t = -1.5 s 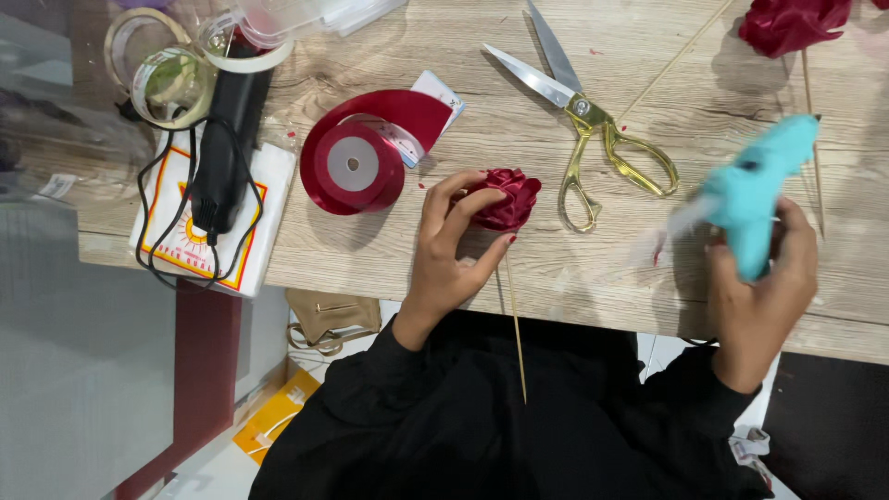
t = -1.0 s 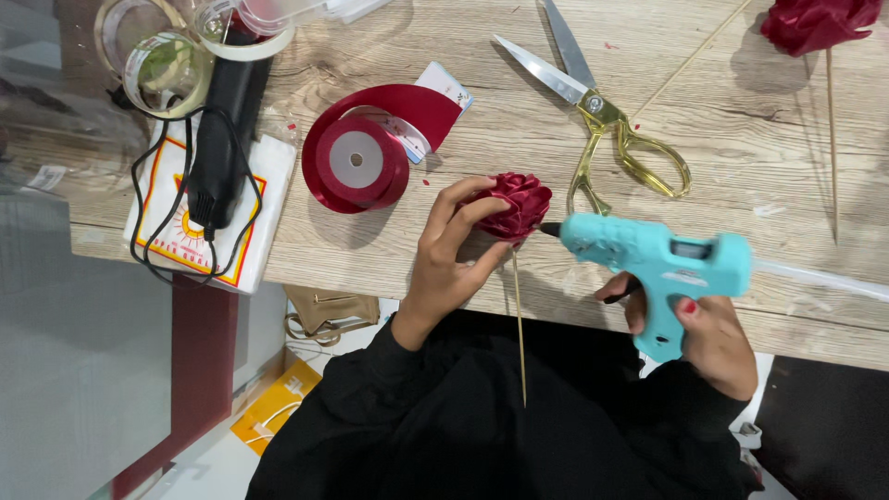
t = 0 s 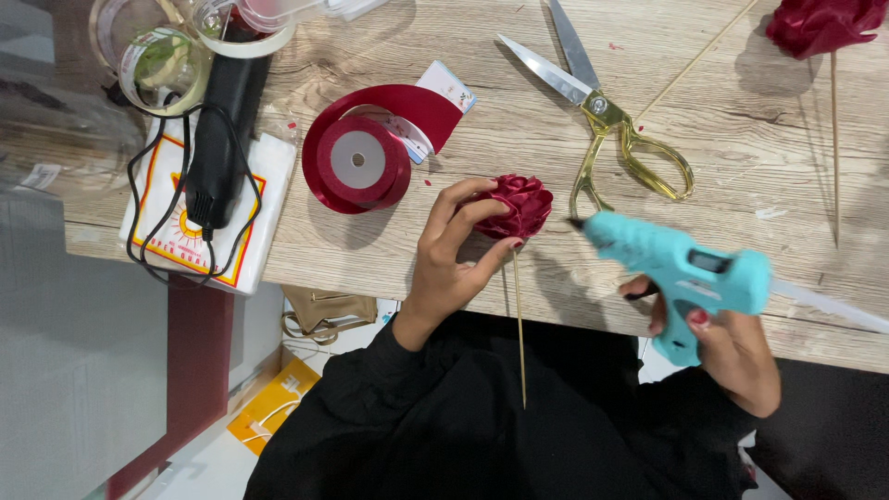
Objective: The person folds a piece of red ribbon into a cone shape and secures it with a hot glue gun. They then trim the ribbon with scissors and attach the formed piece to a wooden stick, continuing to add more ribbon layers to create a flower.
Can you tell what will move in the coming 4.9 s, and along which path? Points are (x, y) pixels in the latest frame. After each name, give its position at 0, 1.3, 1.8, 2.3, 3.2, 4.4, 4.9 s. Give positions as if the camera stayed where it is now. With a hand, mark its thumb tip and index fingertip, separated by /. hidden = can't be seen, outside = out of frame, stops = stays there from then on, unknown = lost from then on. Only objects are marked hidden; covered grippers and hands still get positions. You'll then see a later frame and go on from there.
turquoise hot glue gun: (681, 275) (732, 227) stops
left hand: (516, 238)/(504, 208) (511, 225)/(497, 210) (515, 230)/(502, 208) (514, 228)/(503, 208) (520, 247)/(508, 218) (518, 238)/(517, 239) (516, 238)/(514, 196)
right hand: (689, 315)/(653, 276) (539, 261)/(523, 240) (543, 262)/(528, 240) (533, 254)/(518, 229) (529, 262)/(568, 261) (515, 280)/(547, 255) (719, 283)/(779, 229)

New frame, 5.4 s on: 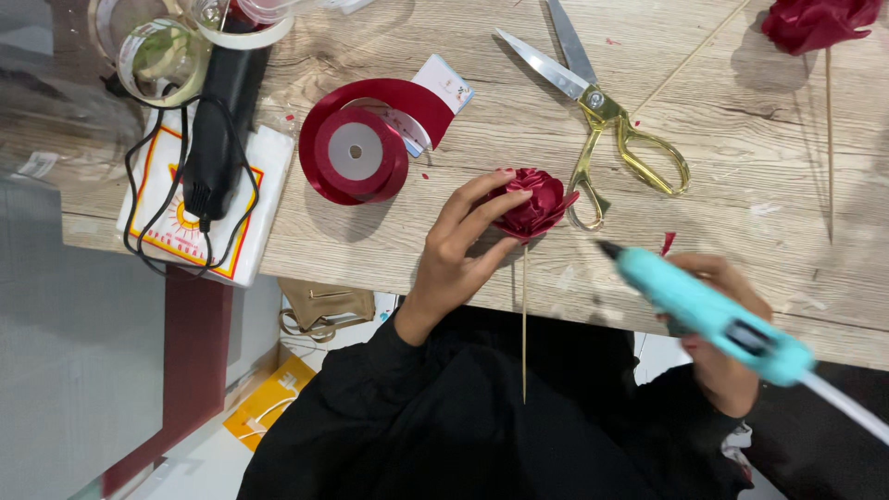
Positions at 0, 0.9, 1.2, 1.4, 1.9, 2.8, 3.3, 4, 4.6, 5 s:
turquoise hot glue gun: (711, 314) (633, 287) (644, 288) (653, 293) (699, 233) stops
left hand: (519, 232)/(522, 190) (526, 234)/(527, 196) (528, 234)/(525, 196) (528, 232)/(524, 196) (527, 226)/(525, 195) (529, 235)/(528, 236) (530, 231)/(523, 229) (527, 229)/(518, 223) (520, 225)/(504, 187) (521, 226)/(504, 188)
right hand: (685, 329)/(683, 269) (613, 298)/(624, 289) (621, 302)/(633, 291) (631, 306)/(638, 288) (680, 259)/(729, 227) (554, 214)/(549, 195) (539, 222)/(543, 217) (535, 232)/(540, 217) stops

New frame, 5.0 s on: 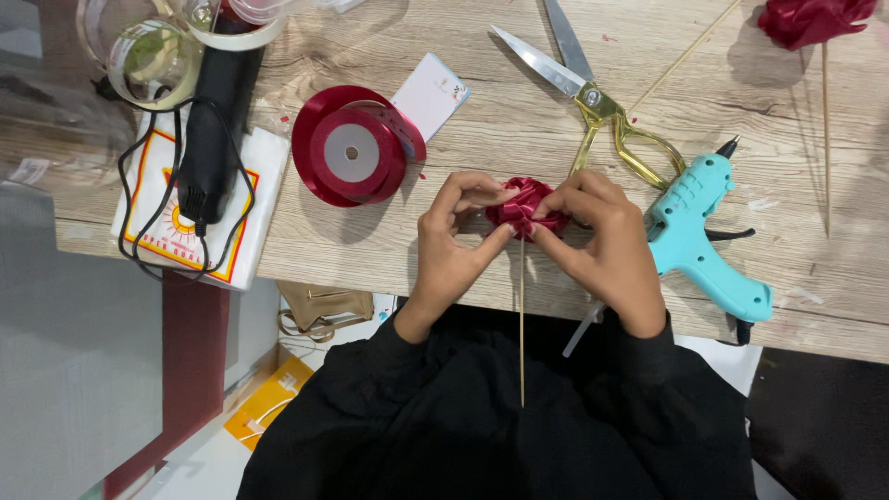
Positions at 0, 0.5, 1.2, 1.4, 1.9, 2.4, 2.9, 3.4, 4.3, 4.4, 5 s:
red ribbon rose on a wooden stick: (526, 208) (526, 208) (525, 204) (524, 203) (534, 186) (563, 207) (562, 215) (547, 224) (520, 209) (520, 208) (533, 185)
left hand: (518, 225)/(501, 188) (519, 226)/(500, 188) (517, 224)/(501, 183) (517, 221)/(496, 181) (501, 242)/(452, 169) (524, 267)/(481, 155) (542, 285)/(528, 189) (521, 262)/(510, 198) (487, 239)/(485, 180) (488, 237)/(484, 178) (481, 252)/(480, 134)
right hand: (532, 229)/(536, 217) (530, 237)/(536, 218) (529, 229)/(540, 199) (541, 244)/(572, 206) (519, 266)/(521, 249) (531, 285)/(531, 277) (546, 291)/(568, 245) (530, 293)/(572, 229) (527, 293)/(572, 229) (529, 293)/(580, 227) (544, 277)/(619, 213)

